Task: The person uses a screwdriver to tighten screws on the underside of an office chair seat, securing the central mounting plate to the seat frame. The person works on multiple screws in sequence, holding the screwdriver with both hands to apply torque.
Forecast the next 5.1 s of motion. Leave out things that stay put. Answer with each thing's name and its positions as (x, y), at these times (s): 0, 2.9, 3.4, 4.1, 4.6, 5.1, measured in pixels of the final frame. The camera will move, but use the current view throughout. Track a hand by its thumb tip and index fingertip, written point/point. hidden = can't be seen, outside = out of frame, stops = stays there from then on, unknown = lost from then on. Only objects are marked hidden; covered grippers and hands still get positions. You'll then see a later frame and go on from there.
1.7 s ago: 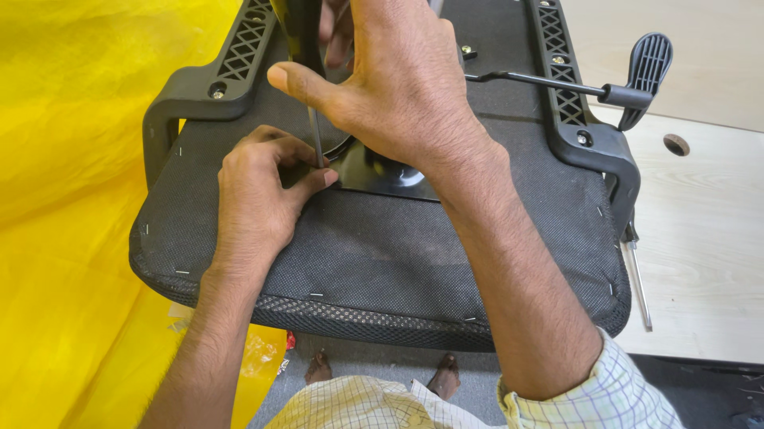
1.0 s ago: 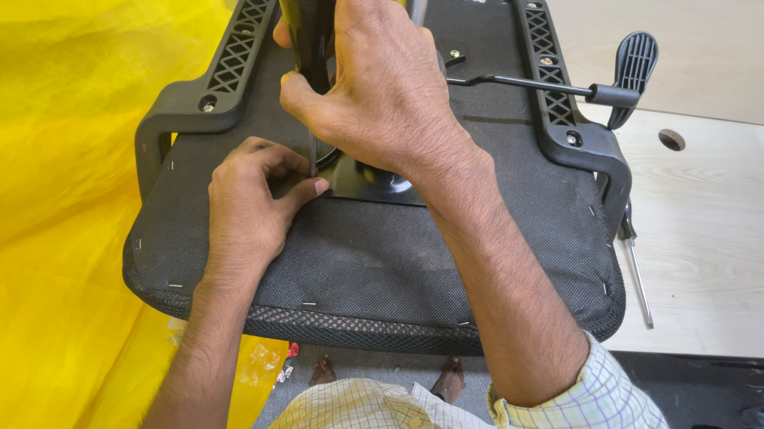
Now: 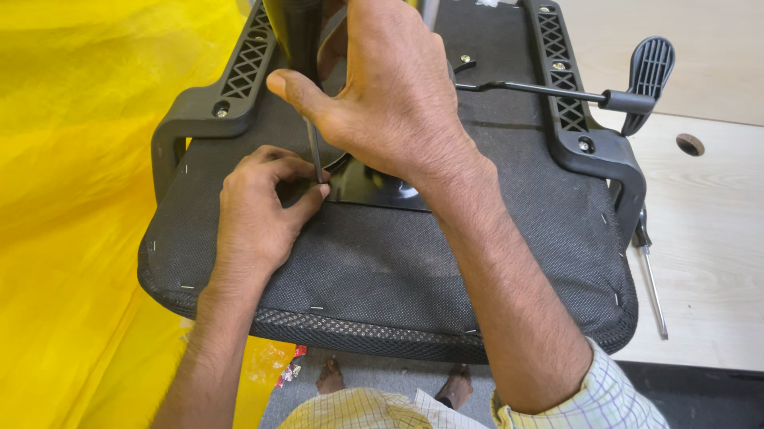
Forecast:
large black-handled screwdriver: (304, 67) (297, 69) (288, 65) (293, 53) (300, 61) (304, 69)
left hand: (323, 191)/(319, 176) (324, 183)/(320, 165) (332, 183)/(308, 181) (336, 180)/(318, 160) (320, 171)/(319, 158) (333, 172)/(309, 175)
right hand: (280, 85)/(327, 2) (273, 86)/(322, 49) (279, 101)/(315, 34) (284, 101)/(308, 21) (277, 103)/(304, 29) (276, 108)/(311, 33)

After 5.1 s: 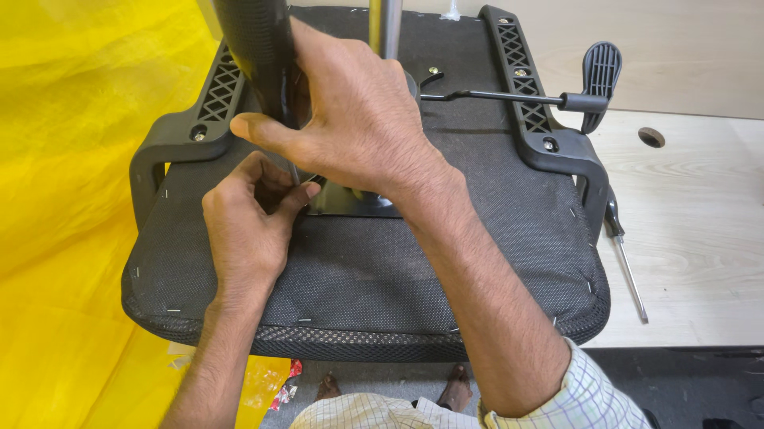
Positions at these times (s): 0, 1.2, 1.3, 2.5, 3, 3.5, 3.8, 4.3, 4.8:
large black-handled screwdriver: (273, 89) (272, 92) (274, 93) hidden hidden hidden (295, 137) (262, 123) (277, 113)
left hand: (312, 186)/(288, 191) (314, 204)/(305, 183) (314, 205)/(307, 183) (315, 204)/(304, 184) (317, 205)/(306, 183) (314, 205)/(304, 185) (313, 193)/(305, 180) (294, 190)/(284, 183) (300, 191)/(290, 183)
right hand: (248, 128)/(278, 55) (261, 124)/(282, 45) (265, 123)/(280, 41) unknown

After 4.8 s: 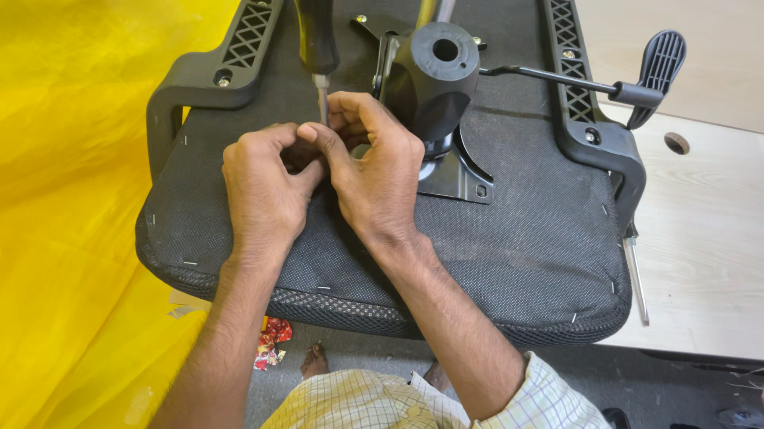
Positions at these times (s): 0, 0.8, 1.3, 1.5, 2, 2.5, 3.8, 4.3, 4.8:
large black-handled screwdriver: (319, 62) (308, 80) (307, 95) (319, 87) (329, 73) (312, 67) (304, 88) (332, 83) (312, 91)
left hand: (328, 150)/(318, 141) (324, 114)/(326, 89) (324, 113)/(317, 102) (338, 111)/(325, 109) (338, 113)/(330, 87) (328, 111)/(310, 97) (341, 112)/(307, 114) (332, 111)/(334, 91) (327, 123)/(312, 107)
right hand: (307, 128)/(324, 102) (321, 136)/(319, 100) (318, 157)/(337, 124) (314, 148)/(339, 126) (324, 147)/(329, 130) (317, 150)/(325, 132) (321, 146)/(327, 129) (334, 144)/(324, 115) (321, 143)/(320, 122)

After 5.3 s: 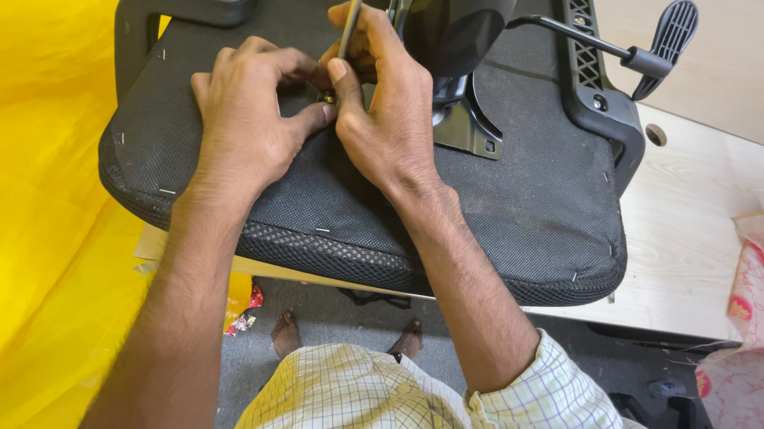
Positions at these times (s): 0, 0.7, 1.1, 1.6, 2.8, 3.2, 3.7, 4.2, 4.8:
large black-handled screwdriver: (352, 18) (336, 4) (333, 2) (400, 50) outside outside (700, 206) outside outside
small metal screw: (327, 99) (326, 103) (326, 102) (322, 74) outside (712, 171) hidden hidden hidden
left hand: (331, 117)/(317, 83) (332, 118)/(316, 87) (342, 121)/(321, 92) (342, 91)/(321, 66) (738, 226)/(687, 165) (739, 217)/(692, 165) (724, 203)/(681, 160) (693, 179)/(664, 137) outside
right hand: (334, 63)/(339, 17) (321, 48)/outside (316, 36)/outside outside (762, 191)/outside (707, 180)/(754, 191) (678, 203)/(662, 212) outside outside

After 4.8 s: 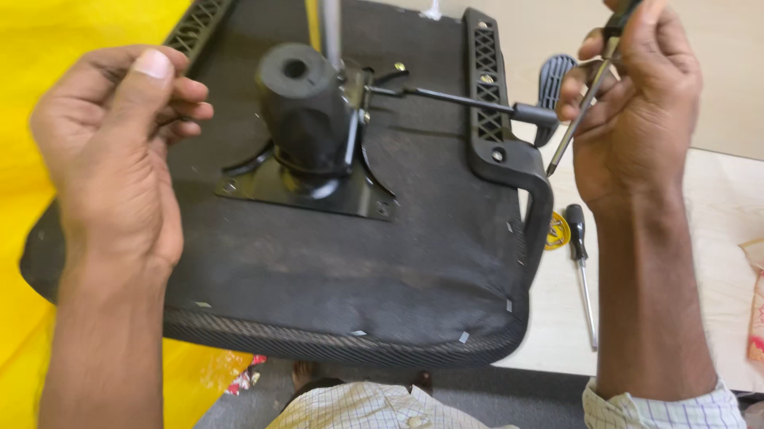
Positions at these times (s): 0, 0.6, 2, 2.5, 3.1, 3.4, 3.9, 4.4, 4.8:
large black-handled screwdriver: (611, 38) outside outside outside outside outside outside stops
small metal screw: hidden (266, 49) (306, 49) (307, 50) (289, 36) (288, 37) (295, 44) stops
left hand: (161, 67)/(171, 69) (230, 47)/(219, 33) (296, 33)/(306, 36) (296, 31)/(308, 34) (299, 23)/(305, 17) (296, 12)/(302, 6) (292, 11)/(293, 11) (306, 14)/(298, 8) (301, 17)/(294, 14)
right hand: (654, 19)/(615, 29) outside outside outside outside outside outside outside outside

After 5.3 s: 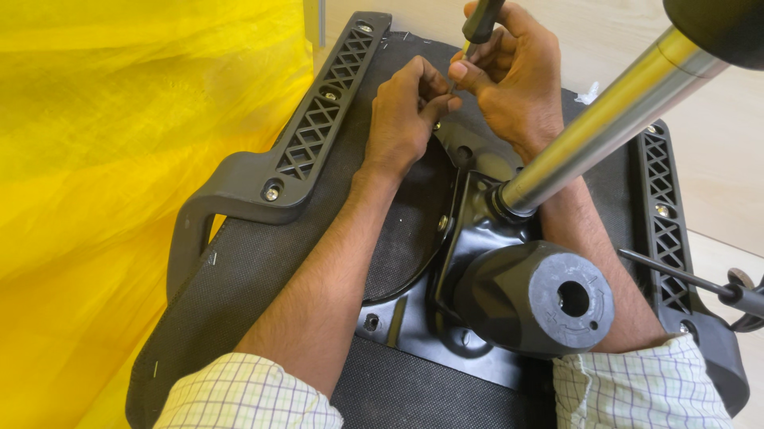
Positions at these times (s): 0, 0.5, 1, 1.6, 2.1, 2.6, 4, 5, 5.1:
left hand: (457, 98)/(440, 91) (453, 99)/(441, 92) (461, 103)/(437, 102) (457, 109)/(444, 99) (453, 120)/(440, 98) (441, 127)/(443, 105) stops
right hand: (452, 65)/(467, 16) (449, 69)/(464, 14) (451, 62)/(466, 23) (449, 66)/(465, 15) (454, 67)/(472, 18) (454, 68)/(482, 31) (453, 75)/(476, 23) (444, 78)/(455, 59) (445, 78)/(456, 59)

